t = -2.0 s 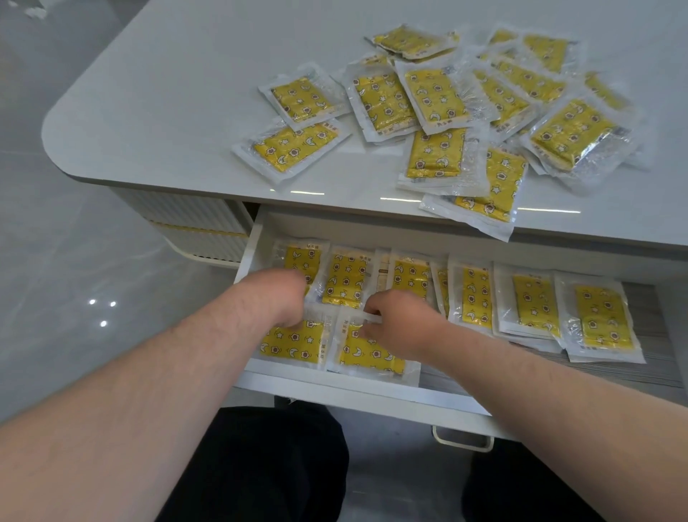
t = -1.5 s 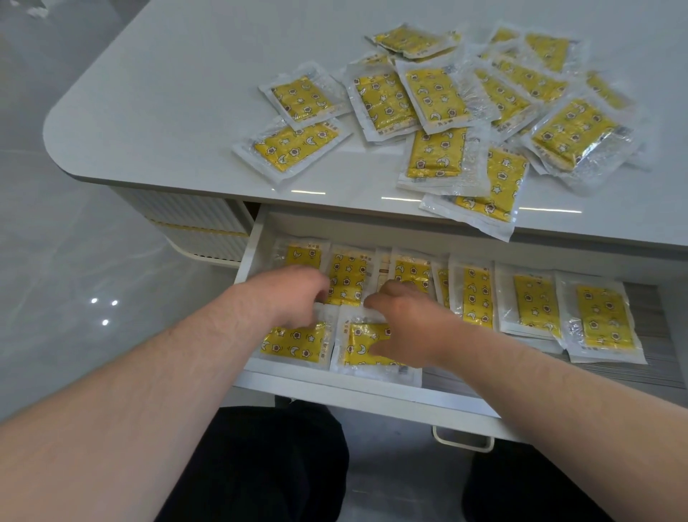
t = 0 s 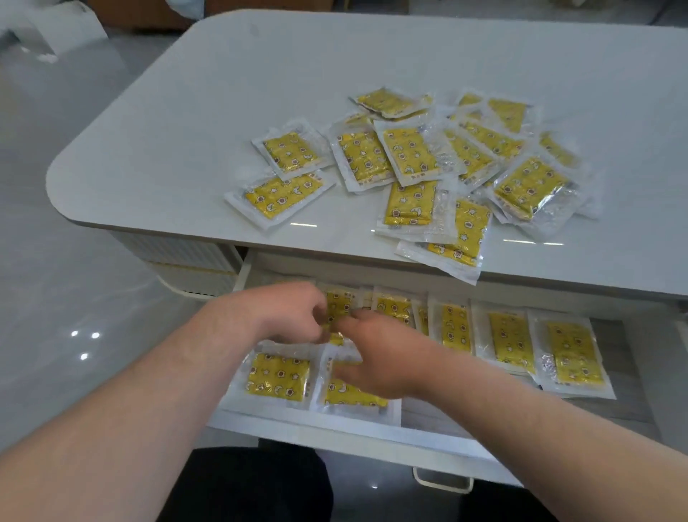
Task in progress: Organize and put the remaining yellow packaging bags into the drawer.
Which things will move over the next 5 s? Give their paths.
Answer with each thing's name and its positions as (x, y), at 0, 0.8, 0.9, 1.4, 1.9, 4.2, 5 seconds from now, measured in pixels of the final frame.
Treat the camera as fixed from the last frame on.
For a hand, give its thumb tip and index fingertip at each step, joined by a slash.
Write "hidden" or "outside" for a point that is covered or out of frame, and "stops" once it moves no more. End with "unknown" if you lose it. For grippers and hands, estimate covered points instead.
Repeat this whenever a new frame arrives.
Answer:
stack of yellow packaging bags: (283, 194) (292, 191) (294, 191) (296, 212) (294, 214) hidden hidden
stack of yellow packaging bags: (412, 203) (412, 203) (412, 203) (412, 203) (416, 222) (555, 193) (539, 208)
left hand: (330, 335)/(325, 329) (289, 193)/(270, 175) (292, 193)/(272, 180) (312, 216)/(261, 204) (312, 217)/(268, 204) (420, 138)/(396, 132) (418, 128)/(396, 118)
right hand: (329, 365)/(328, 327) (460, 213)/(499, 220) (449, 218)/(496, 216) (448, 250)/(490, 235) (429, 212)/(435, 225) (554, 180)/(563, 180) (541, 197)/(545, 190)

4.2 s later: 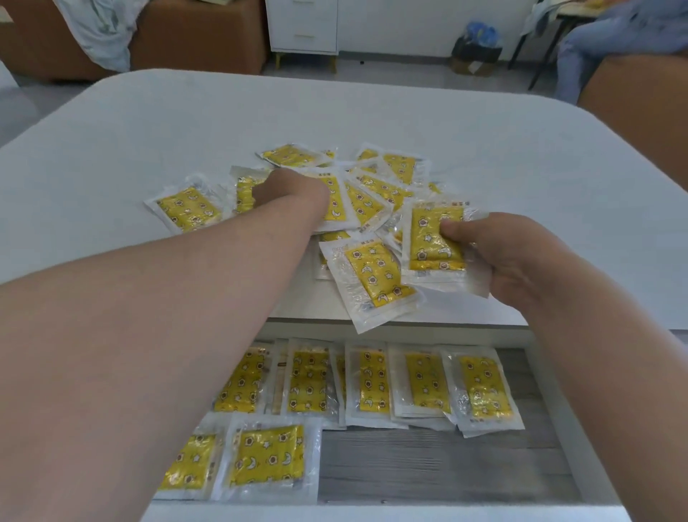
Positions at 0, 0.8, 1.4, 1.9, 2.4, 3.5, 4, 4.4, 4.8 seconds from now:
stack of yellow packaging bags: hidden hidden (260, 131) (205, 237) (232, 245) (241, 259) (285, 414) (326, 447) (358, 470)
stack of yellow packaging bags: (437, 239) (427, 254) (393, 262) (382, 275) (367, 279) (419, 274) (481, 404) (467, 428) (448, 462)
left hand: (316, 191)/(296, 186) (312, 182)/(294, 172) (259, 119)/(255, 127) (217, 238)/(223, 230) (243, 250)/(248, 241) (249, 261)/(260, 251) (291, 414)/(293, 393) (332, 434)/(334, 421) (348, 442)/(368, 429)
right hand: (431, 229)/(441, 227) (421, 245)/(426, 237) (388, 249)/(397, 244) (373, 269)/(405, 263) (359, 278)/(397, 277) (404, 273)/(416, 253) (474, 403)/(438, 369) (459, 427)/(450, 411) (465, 436)/(426, 401)

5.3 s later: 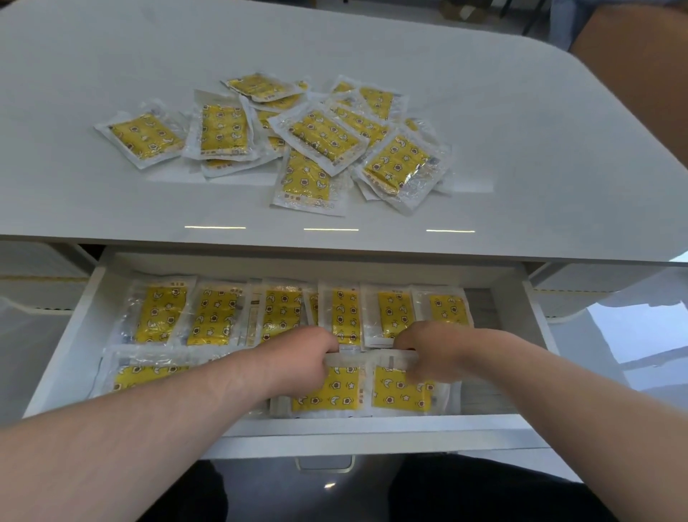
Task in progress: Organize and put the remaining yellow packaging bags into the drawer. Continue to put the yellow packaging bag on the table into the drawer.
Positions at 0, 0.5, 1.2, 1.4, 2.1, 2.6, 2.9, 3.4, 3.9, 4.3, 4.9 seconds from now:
stack of yellow packaging bags: (404, 387) (418, 387) stops
stack of yellow packaging bags: (145, 136) (145, 136) (145, 136) (145, 136) (145, 136) (145, 136) (145, 136) (150, 143) (146, 178) (145, 192) (145, 178)
stack of yellow packaging bags: (397, 162) (397, 162) (397, 162) (397, 162) (397, 162) (397, 162) (397, 162) (398, 166) (402, 200) (402, 203) (404, 192)
left hand: (320, 362)/(332, 363) (312, 358)/(338, 355) (330, 359)/(350, 343) (324, 376)/(346, 365) (330, 384)/(350, 362) (347, 287)/(345, 284) (186, 131)/(199, 139) (165, 166)/(152, 135) (143, 174)/(97, 169) (157, 195)/(100, 188) (142, 160)/(121, 164)
right hand: (402, 376)/(391, 353) (422, 359)/(399, 355) (408, 351)/(393, 347) (408, 370)/(391, 358) (403, 376)/(388, 363) (338, 283)/(355, 295) (373, 177)/(371, 162) (370, 200)/(377, 171) (393, 192)/(416, 186) (391, 200)/(435, 178) (399, 173)/(413, 164)

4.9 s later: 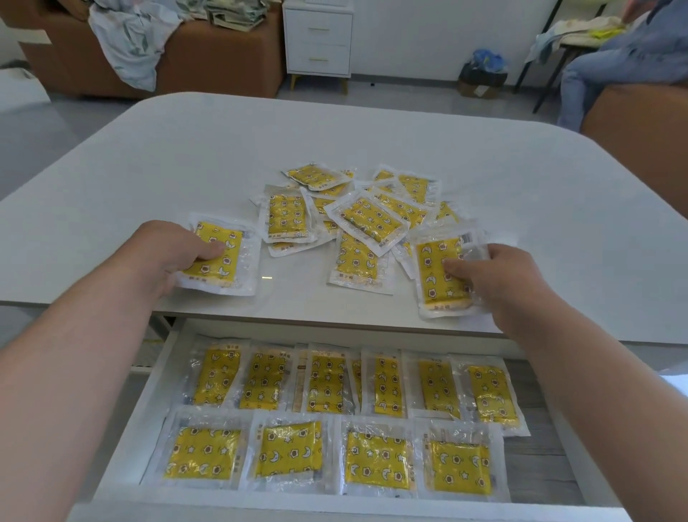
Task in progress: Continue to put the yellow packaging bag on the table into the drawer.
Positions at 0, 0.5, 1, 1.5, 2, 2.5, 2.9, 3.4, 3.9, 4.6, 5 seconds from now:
stack of yellow packaging bags: (216, 253) (285, 216) (289, 213) (290, 210) (285, 200) (271, 185) (243, 262) (224, 353) (221, 367) (199, 424) (207, 435)
stack of yellow packaging bags: (443, 270) (383, 218) (371, 230) (367, 233) (369, 223) (390, 218) (392, 267) (354, 345) (353, 362) (342, 414) (347, 410)
left hand: (227, 247)/(209, 250) (295, 213)/(277, 213) (286, 212)/(268, 203) (286, 207)/(270, 191) (285, 199)/(271, 182) (276, 183)/(249, 157) (249, 267)/(238, 247) (222, 354)/(228, 348) (224, 371)/(229, 359) (198, 422)/(211, 411) (200, 426)/(227, 411)
right hand: (442, 261)/(455, 252) (376, 207)/(387, 200) (371, 219)/(381, 218) (342, 234)/(375, 230) (346, 218)/(380, 212) (395, 218)/(389, 210) (398, 273)/(389, 254) (356, 347)/(350, 338) (353, 356)/(348, 346) (334, 405)/(333, 394) (339, 402)/(339, 391)

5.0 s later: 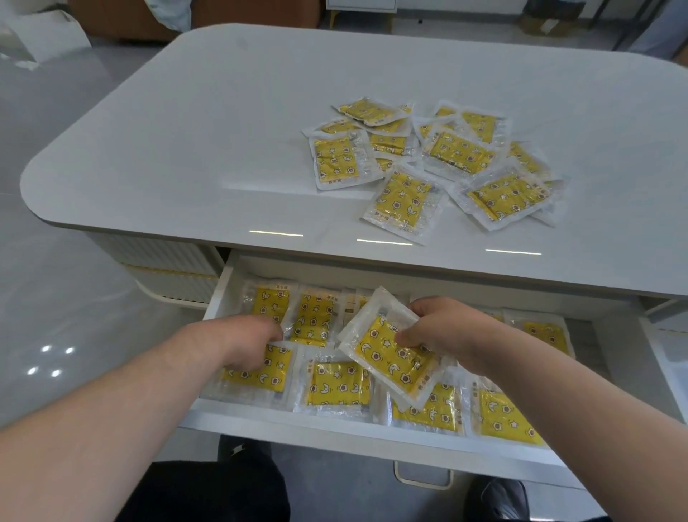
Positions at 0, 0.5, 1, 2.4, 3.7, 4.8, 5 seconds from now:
stack of yellow packaging bags: (396, 353) (397, 339) (408, 329) (345, 394) stops
left hand: (256, 355)/(279, 345) (251, 365)/(267, 355) (261, 366)/(277, 344) (260, 384)/(280, 348) (268, 395)/(306, 333) (413, 204)/(418, 211) (426, 219)/(429, 173)
right hand: (394, 342)/(393, 332) (397, 330)/(397, 321) (407, 320)/(406, 306) (337, 386)/(337, 357) (333, 403)/(318, 331) (493, 192)/(476, 201) (498, 222)/(496, 191)

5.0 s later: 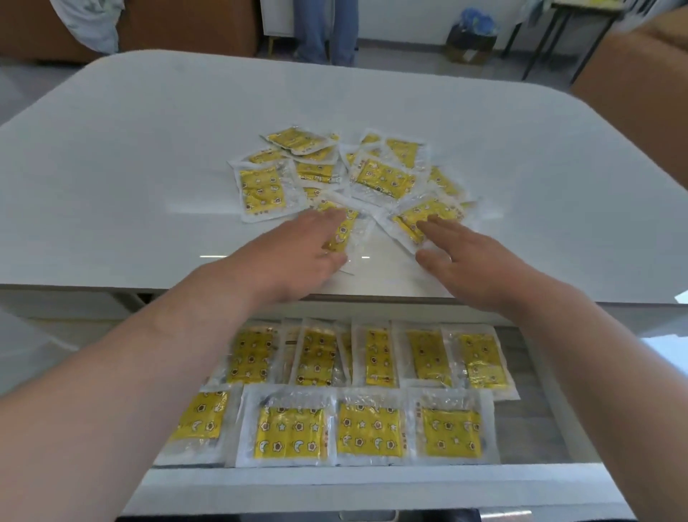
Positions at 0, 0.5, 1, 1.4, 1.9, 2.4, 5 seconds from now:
yellow packaging bag: (338, 226) (319, 236) (287, 258) (275, 258) (256, 205) (235, 184) (305, 133)
yellow packaging bag: (428, 219) (431, 235) (464, 274) (463, 269) (476, 218) (380, 180) (395, 152)
left hand: (348, 249)/(350, 203) (334, 251)/(327, 222) (311, 238)/(277, 227) (291, 240)/(271, 239) (268, 196)/(255, 188) (246, 171)/(231, 161) (313, 119)/(305, 122)
right hand: (418, 247)/(416, 216) (427, 244)/(425, 228) (437, 246)/(487, 253) (440, 256)/(486, 266) (462, 217)/(469, 211) (366, 170)/(383, 157) (378, 135)/(393, 149)

